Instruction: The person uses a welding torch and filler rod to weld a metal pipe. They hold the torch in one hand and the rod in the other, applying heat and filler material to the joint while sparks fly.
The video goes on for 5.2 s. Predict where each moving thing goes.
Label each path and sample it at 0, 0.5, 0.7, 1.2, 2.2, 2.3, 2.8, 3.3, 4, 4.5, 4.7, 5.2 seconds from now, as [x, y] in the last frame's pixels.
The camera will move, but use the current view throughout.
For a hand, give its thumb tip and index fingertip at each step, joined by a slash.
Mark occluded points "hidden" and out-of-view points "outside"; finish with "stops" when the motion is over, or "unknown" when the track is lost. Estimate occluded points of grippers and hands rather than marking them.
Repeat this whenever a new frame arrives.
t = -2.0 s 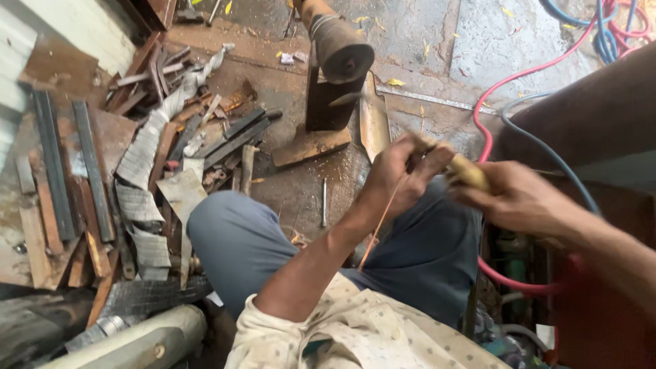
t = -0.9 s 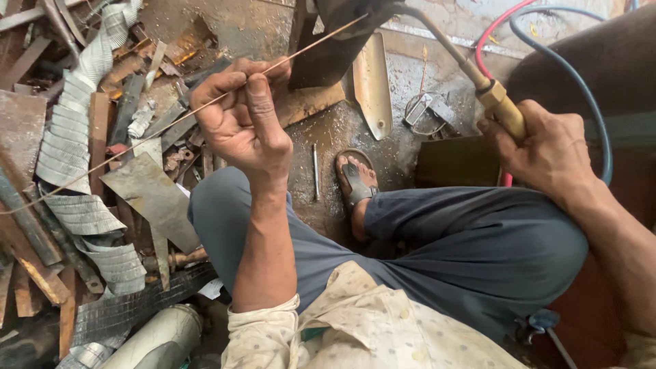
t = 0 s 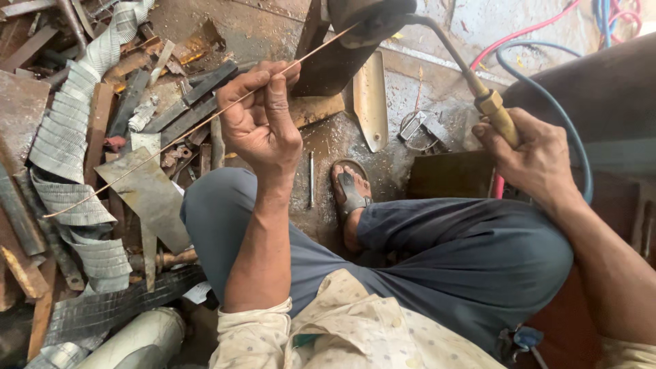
brass gas welding torch: [488, 103] [486, 104] [480, 104] [481, 104] [480, 102] [482, 101] [480, 100] stops
right hand: [479, 130]/[489, 126] [482, 141]/[492, 140] [472, 141]/[489, 139] [473, 145]/[482, 133] [475, 136]/[483, 131] [476, 137]/[485, 136] [473, 134]/[481, 124] [474, 134]/[482, 125] [471, 129]/[483, 124] stops

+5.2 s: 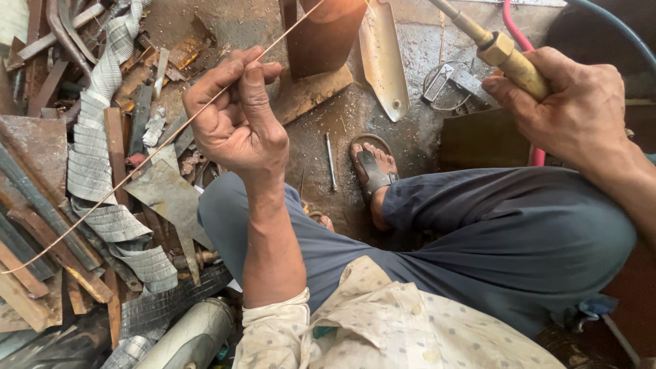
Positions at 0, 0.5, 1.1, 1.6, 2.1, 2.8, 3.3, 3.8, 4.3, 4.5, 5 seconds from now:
thin copper filler rod: [166, 141] [170, 141] [167, 142] [171, 139] [171, 135] [171, 136] [172, 137] [168, 142] [170, 141] [173, 139] [181, 131]
left hand: [253, 73]/[235, 70] [254, 72]/[237, 69] [261, 69]/[239, 64] [261, 68]/[241, 64] [263, 68]/[241, 63] [262, 66]/[242, 62] [260, 67]/[241, 63] [260, 69]/[240, 65] [260, 68]/[240, 64] [262, 66]/[245, 64] [263, 64]/[246, 62]
right hand: [489, 84]/[509, 76] [493, 87]/[507, 75] [491, 85]/[509, 78] [491, 86]/[505, 78] [491, 85]/[509, 76] [494, 86]/[512, 78] [494, 84]/[505, 64] [494, 85]/[507, 67] [494, 83]/[503, 62] [493, 81]/[505, 60] [501, 79]/[512, 62]

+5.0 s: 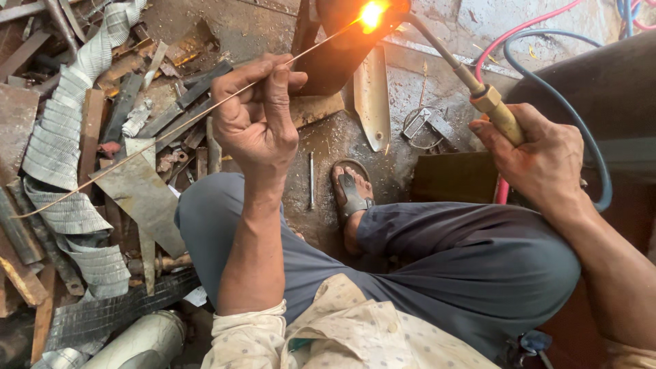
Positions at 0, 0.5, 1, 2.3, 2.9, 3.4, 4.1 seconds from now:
thin copper filler rod: [189, 121] [175, 131] [187, 128] [201, 128] [215, 128] [212, 128] [209, 133]
left hand: [282, 73]/[267, 67] [284, 71]/[267, 65] [283, 75]/[269, 68] [290, 79]/[274, 73] [295, 83]/[281, 75] stops
right hand: [480, 125]/[489, 113] [481, 123]/[493, 111] [475, 127]/[493, 117] [474, 129]/[489, 99] stops

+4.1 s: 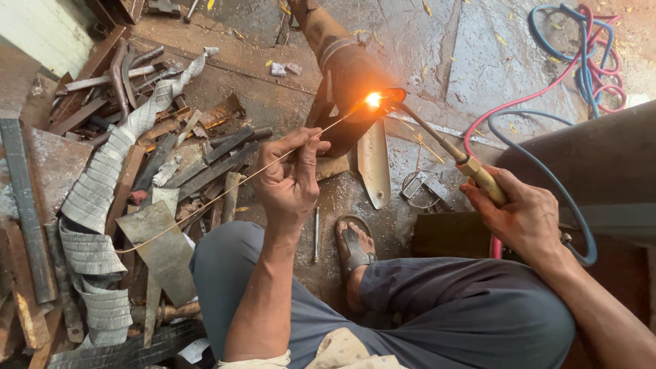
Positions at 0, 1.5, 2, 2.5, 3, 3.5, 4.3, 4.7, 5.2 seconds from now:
thin copper filler rod: [238, 184] [240, 190] [243, 192] [245, 191] [254, 191] [254, 193] [258, 195] stops
left hand: [315, 144]/[305, 138] [320, 146]/[310, 138] [321, 146]/[311, 138] [323, 145]/[313, 138] [326, 146]/[318, 140] stops
right hand: [464, 190]/[476, 165] [468, 188]/[480, 168] [468, 187]/[482, 168] [469, 186]/[485, 167] [473, 184]/[490, 166] stops

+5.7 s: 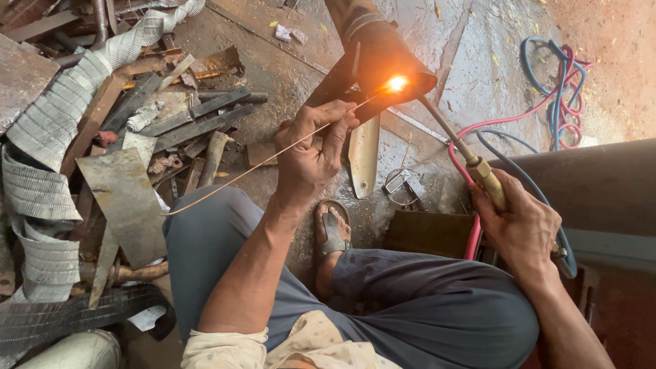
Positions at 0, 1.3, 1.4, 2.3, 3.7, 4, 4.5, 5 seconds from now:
brass gas welding torch: [479, 169] [479, 171] [479, 170] [543, 178] [496, 174] stops
thin copper filler rod: [269, 160] [269, 161] [268, 161] [285, 153] [282, 153] stops
left hand: [348, 121]/[342, 112] [347, 118]/[340, 111] [347, 117]/[340, 112] [342, 126]/[333, 119] [326, 131]/[317, 128] stops
right hand: [474, 188]/[490, 168] [474, 188]/[492, 169] [474, 188]/[493, 169] [537, 207]/[568, 187] [485, 195]/[505, 187] stops

